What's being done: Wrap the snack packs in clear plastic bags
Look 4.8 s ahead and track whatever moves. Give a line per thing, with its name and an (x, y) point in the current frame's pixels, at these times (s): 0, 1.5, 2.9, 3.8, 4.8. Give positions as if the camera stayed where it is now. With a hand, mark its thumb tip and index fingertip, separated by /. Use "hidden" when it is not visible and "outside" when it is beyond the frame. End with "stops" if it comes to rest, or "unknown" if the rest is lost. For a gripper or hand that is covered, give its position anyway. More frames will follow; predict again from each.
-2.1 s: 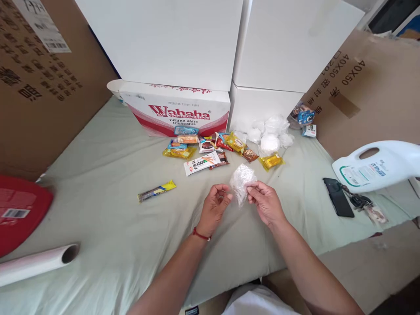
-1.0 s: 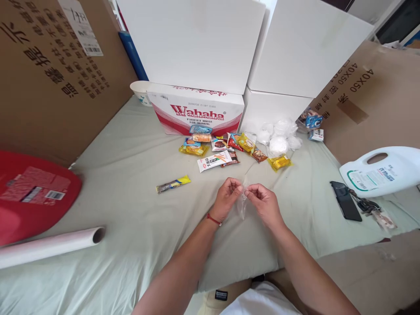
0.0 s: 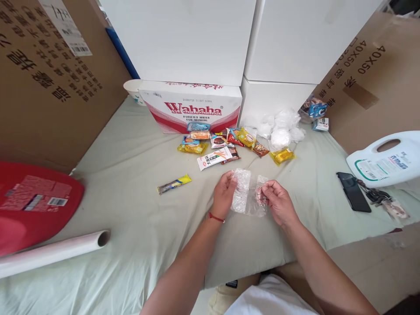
clear plastic wrap sheet: (249, 192) (259, 199) (257, 197) (259, 197) (242, 197)
left hand: (235, 176)/(237, 173) (222, 175)/(220, 179) (223, 171)/(221, 175) (205, 169)/(202, 175) (209, 178)/(211, 186)
right hand: (263, 186)/(265, 189) (293, 193)/(296, 196) (231, 201)/(230, 203) (232, 185)/(234, 189) (273, 179)/(277, 183)

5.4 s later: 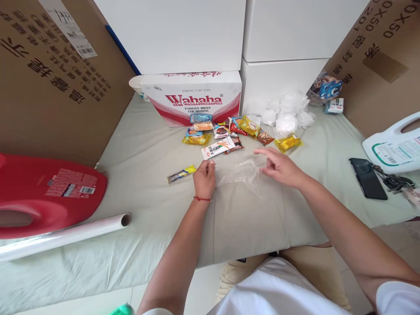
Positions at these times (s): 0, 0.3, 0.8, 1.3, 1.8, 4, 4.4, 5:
clear plastic wrap sheet: (240, 175) (235, 177) (242, 184) (243, 189) (232, 186) (246, 197) (254, 198) (250, 205)
left hand: (213, 161)/(215, 169) (211, 161)/(214, 168) (207, 160)/(213, 165) (209, 161)/(213, 166) (209, 161)/(214, 166) (209, 166)/(201, 161) (221, 174)/(221, 172) (240, 171)/(245, 171)
right hand: (263, 168)/(254, 153) (249, 177)/(238, 164) (293, 196)/(282, 192) (270, 166)/(268, 164) (243, 200)/(242, 192) (216, 237)/(211, 234) (212, 236)/(208, 232) (219, 284)/(213, 286)

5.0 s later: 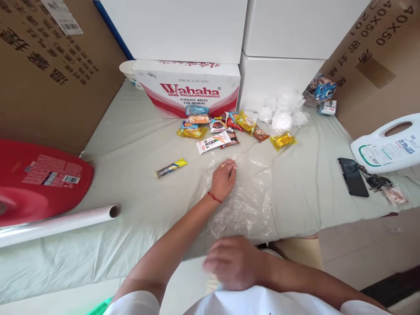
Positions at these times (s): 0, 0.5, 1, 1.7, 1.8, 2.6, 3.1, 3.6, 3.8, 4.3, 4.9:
clear plastic wrap sheet: (244, 198) (240, 196) (240, 189) (239, 186) (234, 188) stops
long white snack pack: (213, 142) (213, 142) (213, 142) (213, 142) (213, 142) (255, 180) (236, 177) (234, 182) (233, 181) stops
left hand: (235, 166)/(240, 167) (230, 166)/(234, 163) (227, 169)/(229, 157) (226, 169)/(225, 156) (226, 168)/(225, 156) (222, 166)/(225, 157) (217, 161)/(221, 156) (218, 161)/(220, 156) (224, 164)/(220, 155) (220, 161)/(220, 154) (224, 165)/(220, 154)
right hand: (211, 273)/(204, 275) (265, 178)/(265, 170) (271, 171)/(274, 161) (253, 156)/(247, 155) (230, 145)/(223, 142) (257, 175)/(253, 176) (235, 183)/(229, 171) (234, 176)/(228, 170) (230, 180)/(226, 170) (235, 187)/(227, 177) (228, 160)/(225, 158)

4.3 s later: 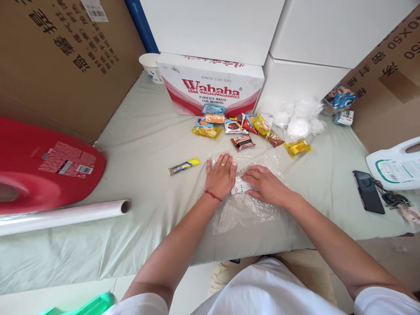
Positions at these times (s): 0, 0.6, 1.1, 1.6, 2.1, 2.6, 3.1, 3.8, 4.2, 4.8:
clear plastic wrap sheet: (247, 194) (247, 194) (247, 194) (247, 194) (247, 194) (247, 194) (252, 187) (245, 174) (246, 171) (247, 169)
small white and brown snack pack: (234, 126) (234, 126) (231, 123) (256, 179) (245, 180) (251, 178) stops
left hand: (235, 163)/(234, 156) (238, 167)/(234, 155) (238, 168)/(235, 155) (235, 166)/(235, 156) (230, 161)/(231, 155) (241, 171)/(237, 157) (220, 222)/(224, 219) (202, 171)/(202, 169) (257, 196)/(264, 188) (247, 181)/(254, 177)
right hand: (248, 191)/(241, 180) (245, 163)/(240, 160) (233, 126)/(230, 119) (255, 178)/(243, 173) (249, 188)/(239, 175) (278, 207)/(269, 206) (286, 208)/(280, 208) (273, 167)/(274, 171) (272, 167)/(272, 171) (233, 151)/(230, 148)

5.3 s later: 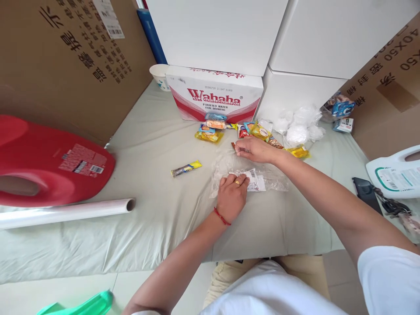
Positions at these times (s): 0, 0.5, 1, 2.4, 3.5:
clear plastic wrap sheet: (247, 173) (250, 182) (252, 182) (262, 181) (270, 189)
long white snack pack: (247, 182) (246, 184) (245, 185) (258, 181) (268, 188)
small white and brown snack pack: (248, 179) (246, 181) (244, 182) (258, 178) (267, 186)
left hand: (245, 185)/(250, 180) (242, 188)/(249, 183) (223, 182)/(229, 175) (241, 179)/(230, 164) (264, 191)/(272, 190)
right hand: (237, 154)/(238, 155) (247, 184)/(240, 185) (247, 192)/(240, 196) (254, 193)/(254, 205) (274, 190)/(267, 189)

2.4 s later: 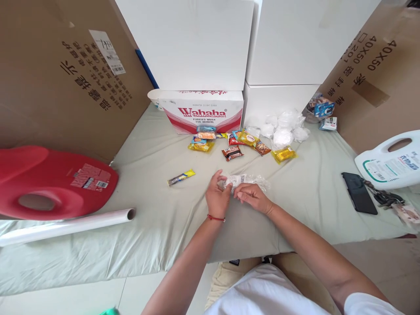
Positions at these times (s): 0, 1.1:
clear plastic wrap sheet: (245, 182) (253, 187)
long white snack pack: (244, 183) (254, 188)
small white and brown snack pack: (243, 180) (252, 187)
left hand: (230, 183)/(220, 170) (251, 192)/(257, 190)
right hand: (239, 193)/(242, 205) (259, 190)/(254, 189)

